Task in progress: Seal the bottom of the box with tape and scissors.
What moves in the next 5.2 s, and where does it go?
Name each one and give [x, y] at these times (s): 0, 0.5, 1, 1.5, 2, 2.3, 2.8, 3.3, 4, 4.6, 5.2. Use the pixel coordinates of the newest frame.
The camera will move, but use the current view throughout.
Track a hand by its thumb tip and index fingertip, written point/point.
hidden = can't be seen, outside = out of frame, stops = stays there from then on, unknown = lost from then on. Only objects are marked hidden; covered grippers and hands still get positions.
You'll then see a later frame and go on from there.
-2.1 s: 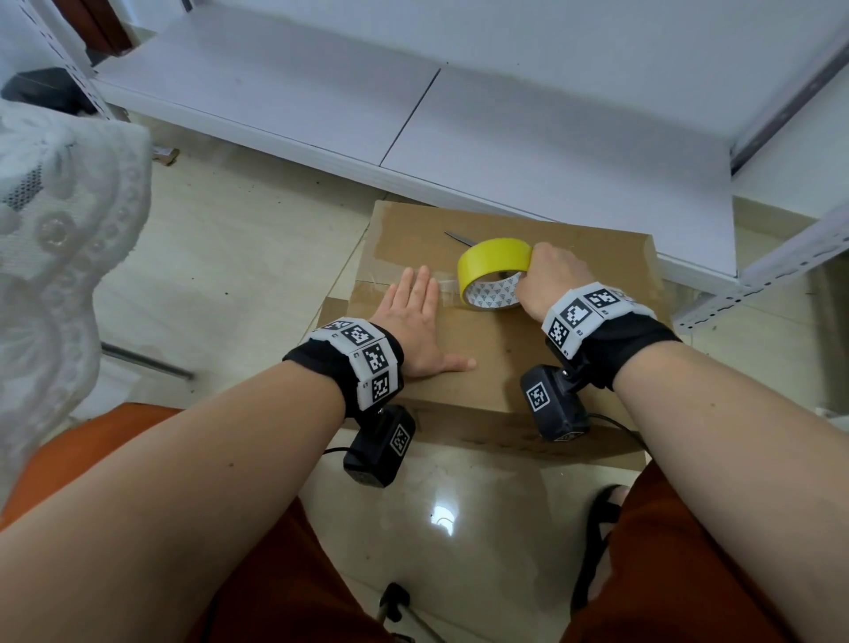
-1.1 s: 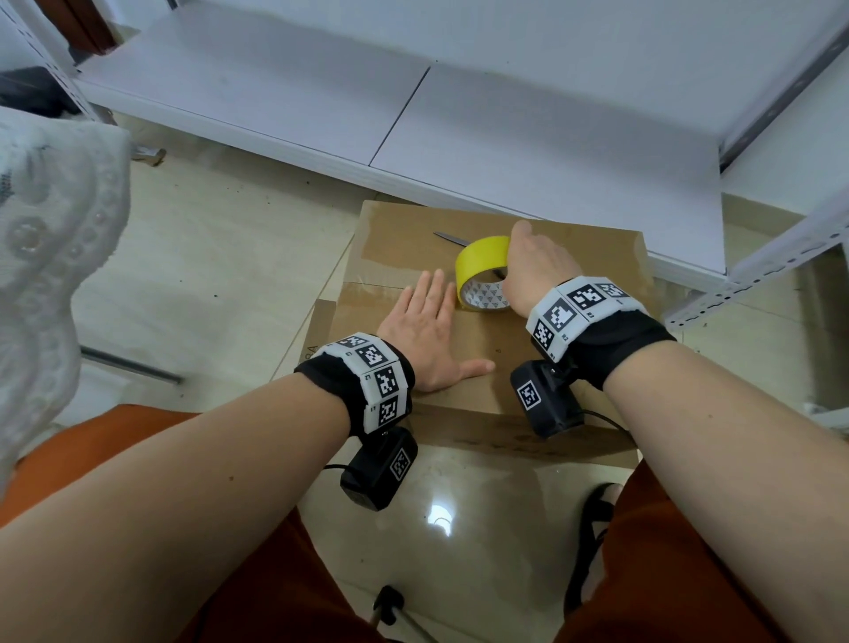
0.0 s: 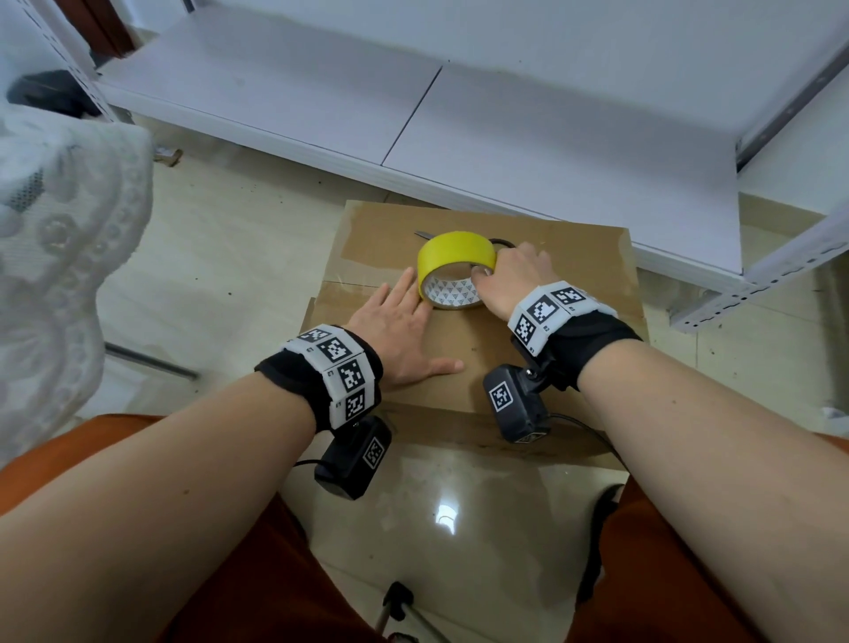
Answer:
yellow tape roll: [456, 269] [472, 273] [489, 274] [502, 275] [524, 277] [519, 276] [518, 278] [520, 276] [521, 280] [553, 280] [558, 280]
left hand: [466, 361]/[435, 282] [475, 366]/[439, 285] [473, 367]/[439, 283] [473, 367]/[439, 284] [474, 364]/[438, 283] [506, 362]/[456, 283] [525, 370]/[478, 287] [525, 371]/[480, 286] [523, 372]/[486, 289] stops
right hand: [478, 268]/[496, 272] [503, 274]/[513, 278] [518, 274]/[527, 280] [542, 273]/[537, 266] [562, 274]/[556, 257] [556, 273]/[552, 258] [538, 277]/[553, 259] [537, 278]/[563, 282] [547, 281]/[545, 271] [592, 284]/[579, 263] [595, 284]/[580, 254]

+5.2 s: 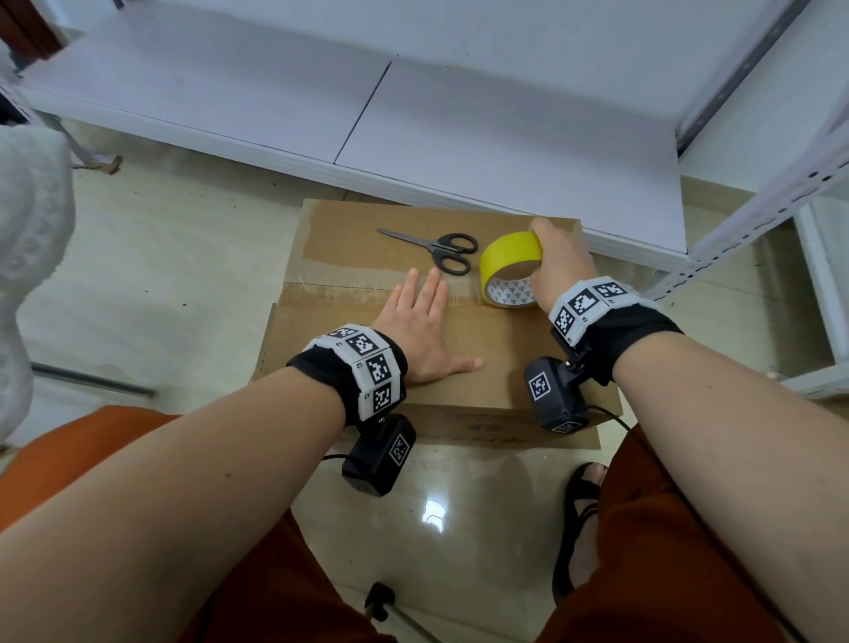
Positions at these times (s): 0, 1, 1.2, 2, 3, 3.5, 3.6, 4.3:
yellow tape roll: [511, 269] [508, 269] [509, 270] [525, 274] [547, 274] stops
left hand: [483, 359]/[443, 279] [515, 356]/[477, 284] [514, 357]/[476, 285] [514, 358]/[478, 283] [534, 356]/[486, 280] [543, 349]/[496, 277] [549, 355]/[504, 281] [563, 361]/[507, 284]
right hand: [546, 270]/[530, 242] [511, 269]/[533, 254] [511, 278]/[551, 273] [549, 273]/[551, 274] [582, 276]/[583, 265] [582, 278]/[587, 270] [580, 278]/[584, 272] [568, 276]/[571, 271]

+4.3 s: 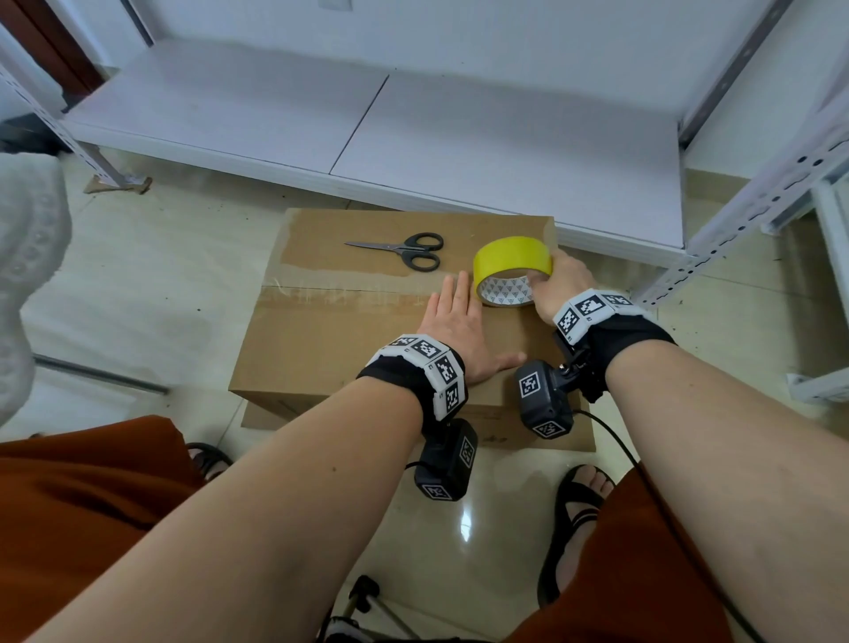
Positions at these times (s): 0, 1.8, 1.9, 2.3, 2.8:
yellow tape roll: [512, 270] [537, 272] [543, 271] [566, 272] [559, 272]
left hand: [525, 355]/[474, 281] [533, 358]/[502, 287] [535, 356]/[501, 285] [537, 355]/[511, 283] [505, 346]/[510, 285]
right hand: [533, 271]/[540, 267] [553, 274]/[563, 277] [564, 275]/[571, 276] [584, 291]/[593, 287] [560, 284]/[575, 286]

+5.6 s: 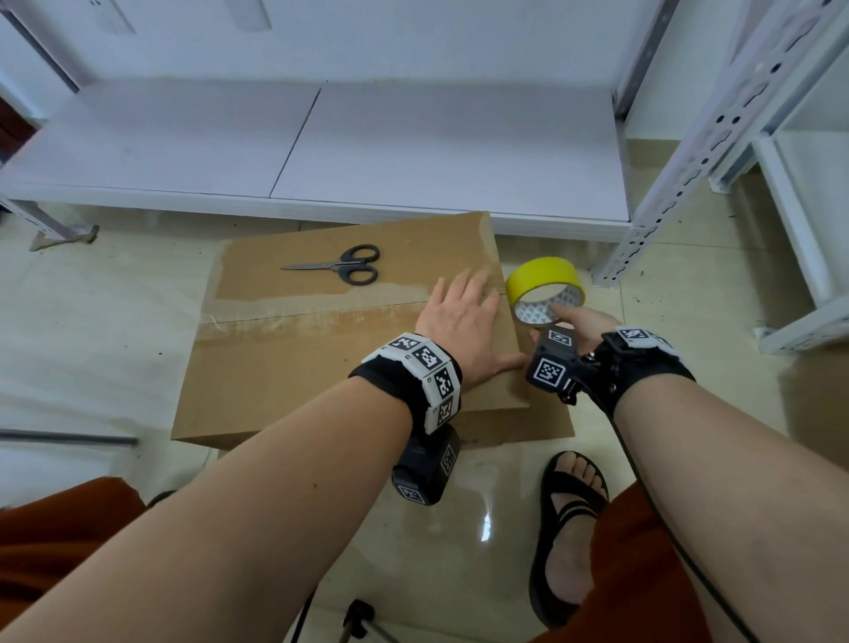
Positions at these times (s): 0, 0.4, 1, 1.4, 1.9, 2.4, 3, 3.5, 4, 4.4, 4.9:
yellow tape roll: [545, 290] [550, 290] [549, 293] [546, 284] [517, 298] [518, 298] [543, 306] [543, 306] [543, 306] [550, 283] [552, 285]
black-handled scissors: [337, 265] [337, 265] [337, 265] [337, 265] [337, 265] [342, 261] [443, 263] [521, 281] [593, 297] [578, 301] [586, 291]
left hand: [530, 358]/[497, 289] [523, 352]/[510, 286] [527, 343]/[518, 290] [529, 334]/[515, 290] [500, 319]/[497, 278] [387, 276]/[372, 260] [455, 273]/[453, 268] [522, 302]/[523, 295] [533, 352]/[515, 274] [532, 342]/[515, 286] [530, 344]/[519, 291]
right hand: [540, 307]/[541, 323] [546, 310]/[544, 312] [558, 305]/[561, 304] [571, 301]/[603, 270] [537, 268]/[510, 266] [522, 270]/[515, 273] [505, 234]/[503, 273] [489, 284]/[504, 302] [581, 313]/[580, 309] [535, 295]/[565, 299] [564, 307]/[575, 301]

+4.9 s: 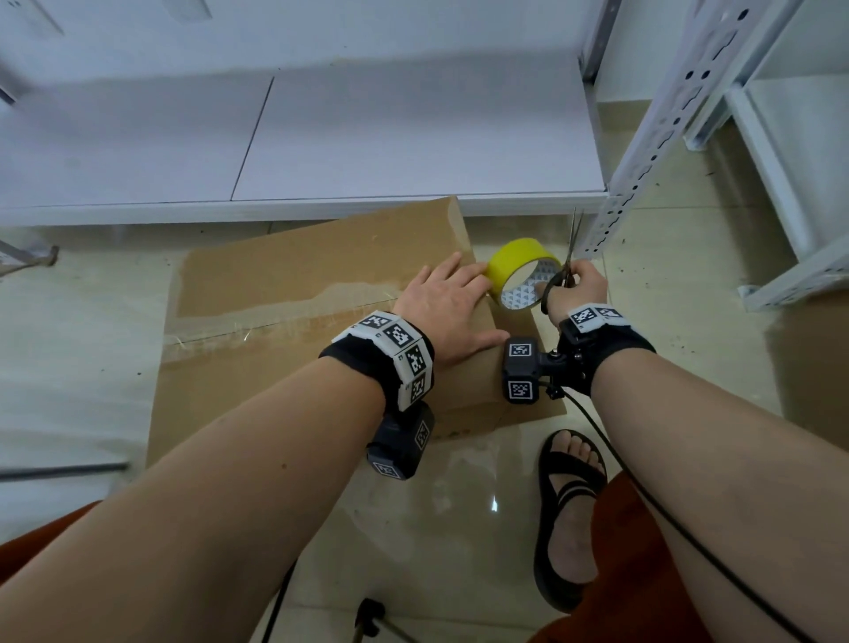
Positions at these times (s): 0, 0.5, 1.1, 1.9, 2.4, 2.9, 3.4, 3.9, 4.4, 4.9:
yellow tape roll: [524, 273] [534, 284] [521, 297] [517, 293] [517, 293] [535, 287] [521, 269] [530, 269] [543, 258] [470, 183]
black-handled scissors: [565, 269] [583, 272] [566, 275] [527, 345] [506, 326] [513, 324] [504, 318] [509, 321] [515, 323] [537, 282]
left hand: [511, 332]/[495, 277] [512, 331]/[503, 282] [520, 330]/[498, 288] [494, 355]/[468, 288] [484, 319]/[459, 289] [522, 299]/[500, 280] [509, 288]/[488, 263] [513, 289]/[499, 261] [530, 277]/[508, 258] [463, 220]/[453, 219]
right hand: [545, 288]/[555, 280] [577, 295]/[576, 283] [544, 295]/[561, 288] [495, 334]/[509, 360] [475, 306]/[480, 333] [477, 312]/[484, 328] [473, 309]/[492, 332] [469, 296]/[490, 326] [485, 295]/[501, 317] [507, 297]/[510, 302]

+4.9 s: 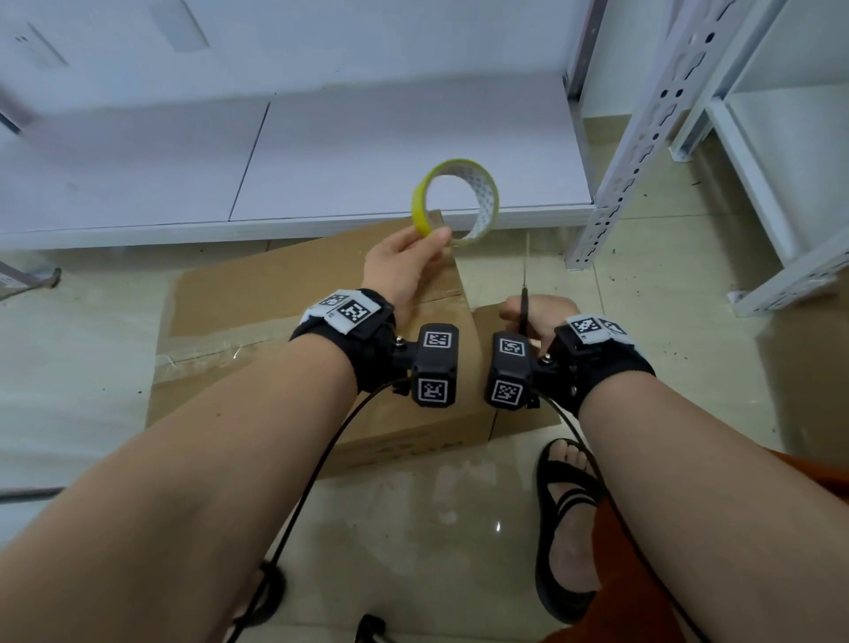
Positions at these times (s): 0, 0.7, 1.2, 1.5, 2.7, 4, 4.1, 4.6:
yellow tape roll: [455, 203] [408, 248] [403, 254] [399, 254] [301, 286] outside outside outside
black-handled scissors: [524, 294] [492, 296] [477, 290] [469, 287] [393, 294] outside outside outside
brown cardboard box: [318, 335] [318, 335] [317, 346] [319, 347] [325, 373] stops
left hand: [451, 237]/[441, 236] [406, 274]/[407, 273] [403, 283]/[400, 283] [396, 284]/[394, 285] [294, 296]/[313, 303] outside outside outside
right hand: [497, 310]/[500, 314] [468, 313]/[468, 305] [449, 306]/[450, 304] [456, 282]/[468, 275] [371, 309]/[408, 305] outside outside outside

